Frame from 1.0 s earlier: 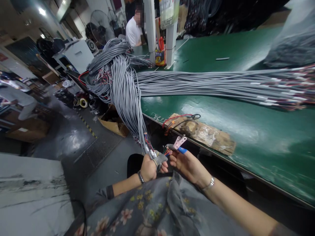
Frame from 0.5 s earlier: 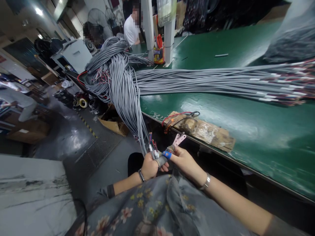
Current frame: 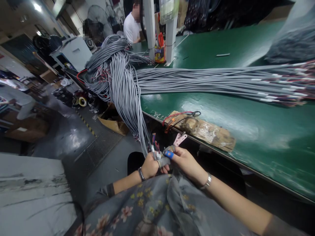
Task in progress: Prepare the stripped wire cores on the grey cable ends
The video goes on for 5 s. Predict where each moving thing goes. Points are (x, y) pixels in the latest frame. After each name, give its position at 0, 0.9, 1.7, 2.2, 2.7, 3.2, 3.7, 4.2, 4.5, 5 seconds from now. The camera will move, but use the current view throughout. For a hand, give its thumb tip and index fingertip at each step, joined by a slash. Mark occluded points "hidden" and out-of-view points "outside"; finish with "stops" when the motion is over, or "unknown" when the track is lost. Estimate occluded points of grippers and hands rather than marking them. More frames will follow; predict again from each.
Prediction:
bunch of grey cables: (154, 153) (149, 149) (151, 148) (150, 147) (150, 146) (158, 146) (159, 148) (158, 145) (157, 145) (155, 146)
left hand: (172, 157)/(167, 165) (166, 151)/(163, 158) (167, 150)/(164, 157) (166, 149)/(163, 155) (166, 149)/(162, 155) (178, 153)/(170, 158) (178, 156)/(170, 160) (177, 150)/(171, 156) (176, 149)/(170, 155) (174, 153)/(169, 157)
right hand: (164, 152)/(166, 157) (168, 151)/(170, 155) (171, 150)/(169, 152) (169, 150)/(171, 155) (183, 141)/(177, 147) (184, 134)/(177, 139) (188, 132)/(176, 140) (186, 134)/(180, 142) (184, 132)/(175, 136) (187, 133)/(177, 137)

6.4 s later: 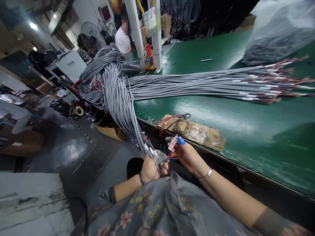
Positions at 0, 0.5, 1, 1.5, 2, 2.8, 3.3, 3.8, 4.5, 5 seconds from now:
bunch of grey cables: (150, 151) (152, 151) (148, 152) (149, 149) (149, 150) (149, 152) (154, 158) (155, 158) (155, 152) (155, 153)
left hand: (166, 154)/(163, 159) (168, 153)/(165, 158) (163, 152)/(160, 157) (165, 149)/(163, 154) (165, 149)/(163, 155) (166, 153)/(163, 159) (172, 161)/(166, 169) (172, 160)/(169, 169) (172, 152)/(170, 160) (172, 154)/(169, 163)
right hand: (177, 137)/(170, 142) (176, 137)/(170, 140) (175, 137)/(170, 142) (177, 136)/(167, 143) (177, 136)/(169, 140) (181, 141)/(169, 147) (167, 155)/(173, 159) (169, 153)/(168, 156) (178, 138)/(172, 147) (180, 136)/(170, 144)

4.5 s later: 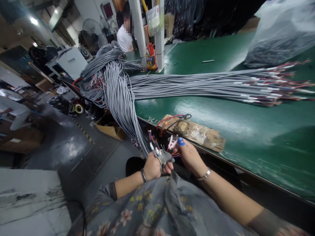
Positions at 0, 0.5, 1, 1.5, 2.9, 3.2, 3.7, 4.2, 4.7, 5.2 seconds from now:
bunch of grey cables: (155, 151) (155, 152) (150, 153) (151, 150) (152, 154) (153, 156) (146, 151) (153, 150) (154, 151) (151, 152)
left hand: (172, 152)/(170, 160) (172, 154)/(168, 162) (166, 155)/(165, 162) (167, 149)/(166, 157) (167, 154)/(166, 164) (167, 156)/(166, 165) (161, 151)/(161, 159) (168, 153)/(167, 160) (170, 152)/(169, 160) (166, 154)/(166, 161)
right hand: (178, 138)/(172, 147) (181, 136)/(170, 144) (180, 146)/(171, 150) (178, 138)/(171, 142) (170, 155)/(169, 158) (163, 154)/(165, 158) (162, 152)/(165, 157) (176, 141)/(174, 149) (177, 138)/(170, 143) (178, 138)/(170, 142)

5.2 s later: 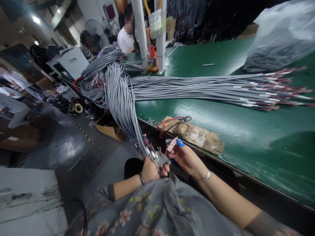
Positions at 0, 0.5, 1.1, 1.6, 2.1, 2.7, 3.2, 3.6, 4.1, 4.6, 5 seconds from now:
left hand: (166, 156)/(165, 163) (168, 152)/(167, 159) (165, 153)/(164, 161) (167, 151)/(166, 159) (165, 154)/(164, 162) (171, 161)/(167, 168) (170, 153)/(168, 162) (171, 153)/(168, 163) (165, 155)/(165, 164) (164, 154)/(163, 162) (163, 152)/(163, 159)
right hand: (178, 140)/(170, 144) (177, 141)/(171, 142) (176, 140)/(169, 143) (178, 138)/(168, 141) (183, 141)/(170, 146) (165, 156)/(168, 158) (179, 138)/(169, 144) unknown

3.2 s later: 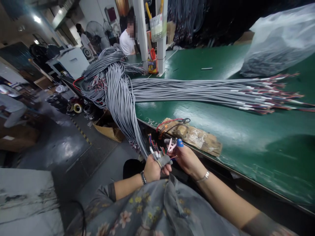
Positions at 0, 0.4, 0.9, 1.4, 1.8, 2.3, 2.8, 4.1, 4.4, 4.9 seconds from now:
bunch of grey cables: (155, 154) (155, 154) (152, 156) (149, 155) (147, 154) (152, 153) (151, 153) stops
left hand: (170, 154)/(168, 163) (170, 154)/(168, 164) (165, 156)/(165, 165) (164, 154)/(162, 163) (162, 153)/(162, 160) (167, 153)/(166, 160) (166, 154)/(165, 162) (164, 153)/(164, 161) (161, 152)/(162, 159) (164, 152)/(163, 157)

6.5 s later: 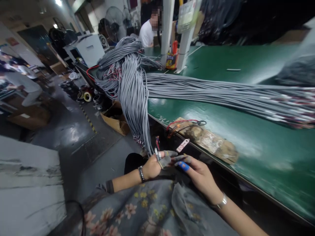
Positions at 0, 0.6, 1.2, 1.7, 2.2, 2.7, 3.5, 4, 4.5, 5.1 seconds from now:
bunch of grey cables: (157, 155) (162, 157) (158, 152) (161, 155) (158, 151) (157, 151) (161, 154) (157, 152) (164, 148) (167, 146)
left hand: (173, 158)/(179, 157) (179, 164)/(173, 167) (173, 156)/(169, 162) (177, 162)/(169, 170) (173, 156)/(169, 161) (173, 155)/(168, 161) (176, 159)/(168, 169) (171, 156)/(165, 164) (175, 159)/(170, 163) (175, 156)/(172, 158)
right hand: (178, 163)/(176, 165) (172, 157)/(174, 158) (173, 155)/(174, 157) (169, 158)/(171, 159) (172, 154)/(175, 159) (174, 152)/(175, 158) (172, 156)/(172, 158) (176, 153)/(178, 157) (186, 143)/(177, 147) (188, 139)/(180, 145)

